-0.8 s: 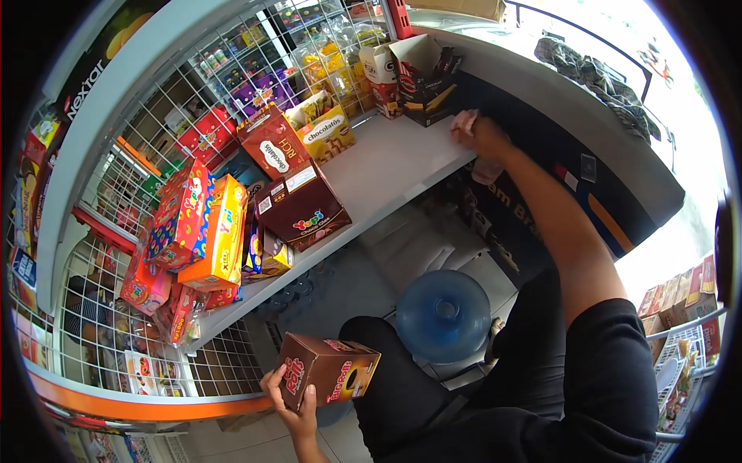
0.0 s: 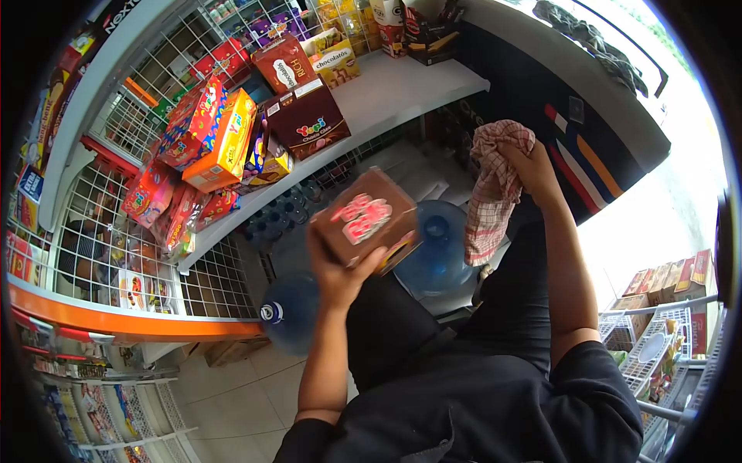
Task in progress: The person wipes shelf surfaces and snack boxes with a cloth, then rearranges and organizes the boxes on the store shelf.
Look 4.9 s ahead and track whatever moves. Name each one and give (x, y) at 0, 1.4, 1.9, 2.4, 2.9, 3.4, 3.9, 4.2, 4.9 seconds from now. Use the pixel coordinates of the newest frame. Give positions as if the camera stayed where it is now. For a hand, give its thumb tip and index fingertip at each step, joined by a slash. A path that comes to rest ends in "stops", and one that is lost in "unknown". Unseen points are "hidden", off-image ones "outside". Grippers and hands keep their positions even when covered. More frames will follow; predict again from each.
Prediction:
brown Big Rolls box: (369, 220) (443, 205) (431, 195) (395, 188) (457, 272) (404, 219) (421, 172) (423, 91) (379, 46)
red and white checkered cloth: (494, 188) (484, 172) (508, 201) (473, 215) (468, 178) (450, 200) (468, 201) (475, 178) (472, 177)
left hand: (383, 250)/(334, 215) (453, 230)/(414, 181) (423, 197)/(381, 172) (344, 183)/(340, 170) (364, 215)/(400, 188) (316, 200)/(357, 176) (419, 199)/(398, 174) (430, 139)/(418, 117) (380, 47)/(352, 36)
right hand: (502, 148)/(496, 140) (478, 175)/(474, 156) (513, 182)/(508, 171) (477, 239)/(468, 216) (464, 238)/(448, 178) (446, 239)/(421, 233) (465, 188)/(448, 179) (488, 154)/(472, 149) (481, 154)/(471, 153)

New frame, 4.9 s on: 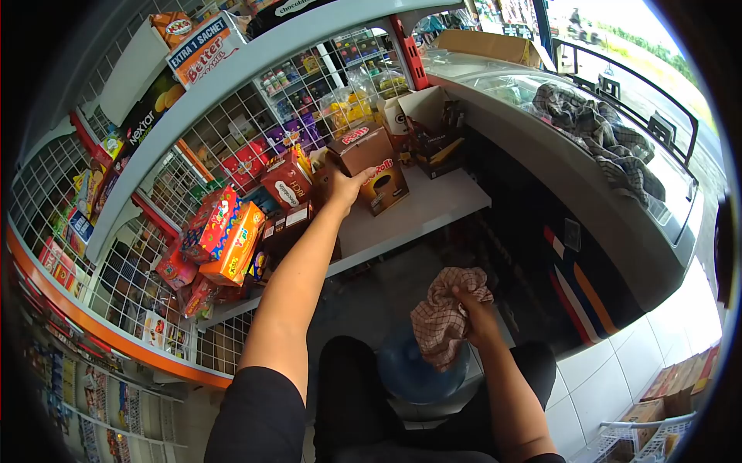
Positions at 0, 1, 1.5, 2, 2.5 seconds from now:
brown Big Rolls box: (371, 168) (338, 175) stops
open black and gold snack box: (434, 134) (434, 134) (437, 137) (423, 165) (417, 168)
left hand: (373, 169)/(349, 154) (366, 195)/(376, 184) (432, 160)/(427, 135) (412, 179)/(407, 169) (415, 192)/(383, 166)

